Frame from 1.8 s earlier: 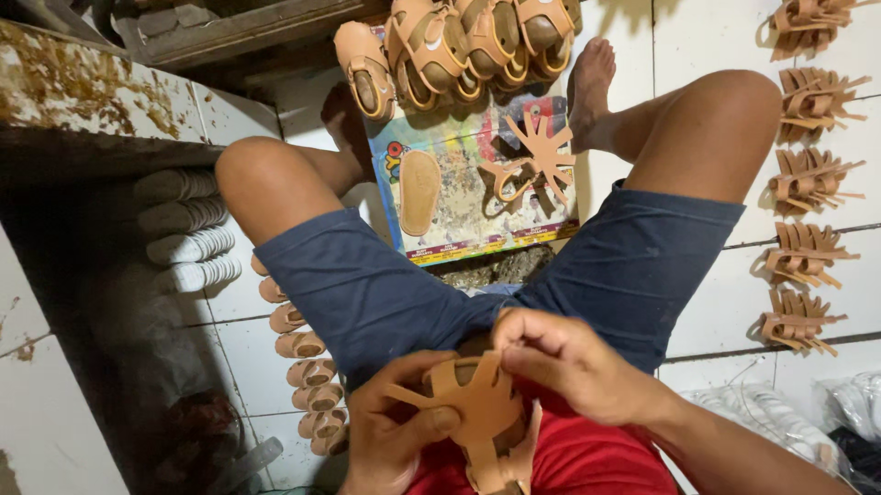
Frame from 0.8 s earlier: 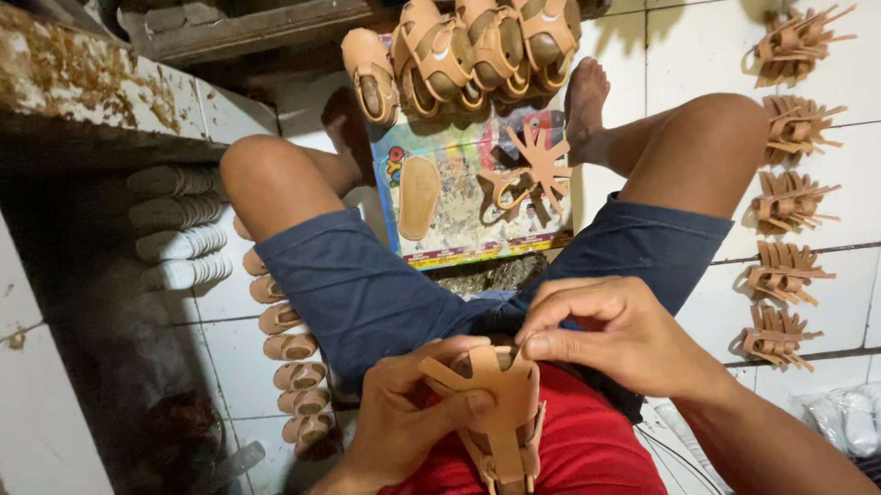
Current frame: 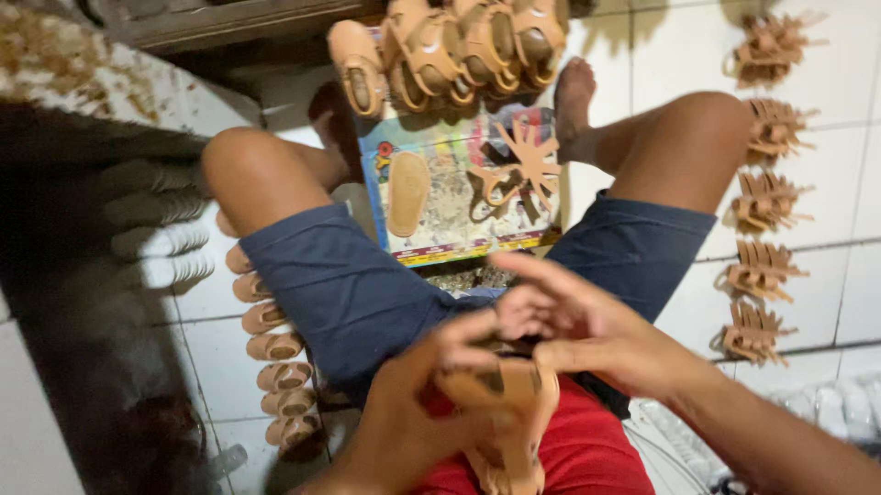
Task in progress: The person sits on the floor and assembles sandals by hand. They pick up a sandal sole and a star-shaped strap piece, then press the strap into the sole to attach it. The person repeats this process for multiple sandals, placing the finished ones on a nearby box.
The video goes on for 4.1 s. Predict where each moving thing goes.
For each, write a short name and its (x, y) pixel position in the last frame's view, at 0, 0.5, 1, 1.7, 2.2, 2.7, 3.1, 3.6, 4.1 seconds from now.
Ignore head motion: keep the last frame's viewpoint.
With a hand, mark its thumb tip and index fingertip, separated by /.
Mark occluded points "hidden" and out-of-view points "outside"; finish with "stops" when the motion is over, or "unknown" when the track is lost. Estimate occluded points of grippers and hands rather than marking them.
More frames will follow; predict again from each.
tan strapped sandal on a shoe last: (507, 419) (521, 410) (538, 427) (509, 421) (509, 421) (523, 428) (472, 329) (448, 241) (456, 257)
left hand: (506, 430)/(492, 334) (484, 372)/(488, 378) (515, 378)/(583, 289) (483, 373)/(491, 379) (483, 376)/(486, 386) (508, 421)/(552, 326) (463, 311)/(471, 277) (426, 236)/(433, 208) (463, 297)/(447, 233)
right hand: (541, 364)/(498, 277) (559, 391)/(539, 337) (586, 420)/(559, 320) (540, 426)/(527, 268) (542, 446)/(539, 274) (540, 440)/(540, 308) (496, 327)/(508, 221) (489, 286)/(504, 228) (499, 312)/(518, 257)

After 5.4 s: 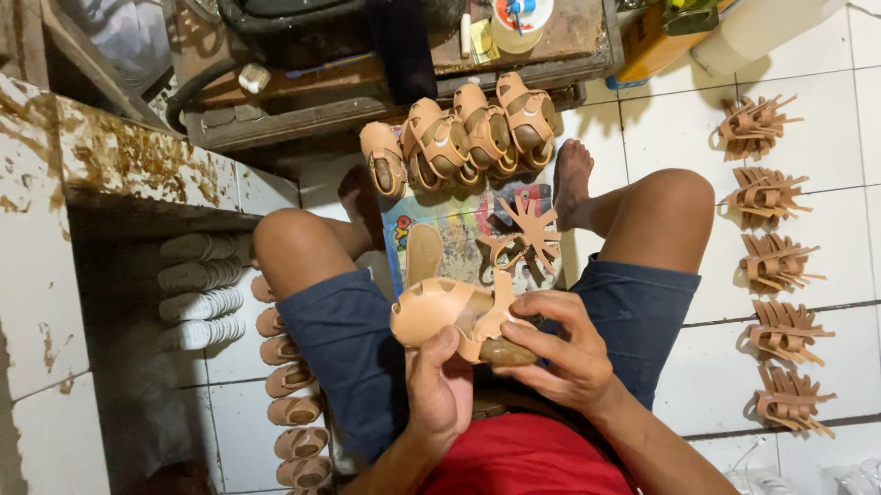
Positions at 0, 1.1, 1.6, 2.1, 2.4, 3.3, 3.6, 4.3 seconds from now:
tan strapped sandal on a shoe last: (461, 322) (504, 218) (355, 284) (365, 288) (369, 288) (377, 287) (370, 289) (382, 294)
left hand: (447, 331)/(441, 290) (495, 272)/(474, 268) (364, 295)/(352, 284) (365, 291)/(352, 282) (363, 291)/(353, 283) (365, 302)/(350, 294) (363, 291)/(351, 283) (379, 326)/(359, 297)
right hand: (499, 365)/(508, 322) (537, 259)/(530, 252) (370, 296)/(359, 268) (366, 261)/(365, 256) (373, 268)/(367, 255) (389, 251)/(374, 216) (369, 283)/(356, 256) (378, 313)/(368, 232)

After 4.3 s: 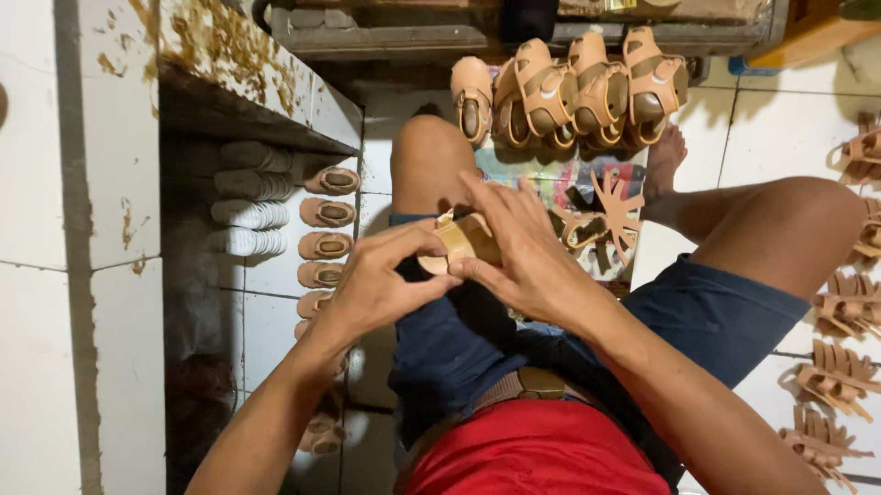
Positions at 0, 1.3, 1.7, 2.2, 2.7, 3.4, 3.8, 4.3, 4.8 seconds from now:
tan strapped sandal on a shoe last: (465, 245) (513, 259) (519, 231) (539, 238) (543, 259) (497, 249) (478, 248) (475, 258) (487, 247)
left hand: (453, 278)/(439, 243) (460, 295)/(447, 290) (479, 270)/(538, 249) (494, 270)/(562, 260) (500, 275)/(558, 279) (478, 279)/(450, 273) (464, 276)/(438, 269) (463, 282)/(433, 275) (473, 277)/(455, 251)
right hand: (457, 264)/(469, 175) (534, 248)/(506, 194) (500, 176)/(487, 195) (520, 179)/(520, 201) (536, 217)/(579, 204) (514, 262)/(507, 207) (472, 233)/(472, 217) (498, 259)/(469, 236) (533, 249)/(519, 222)

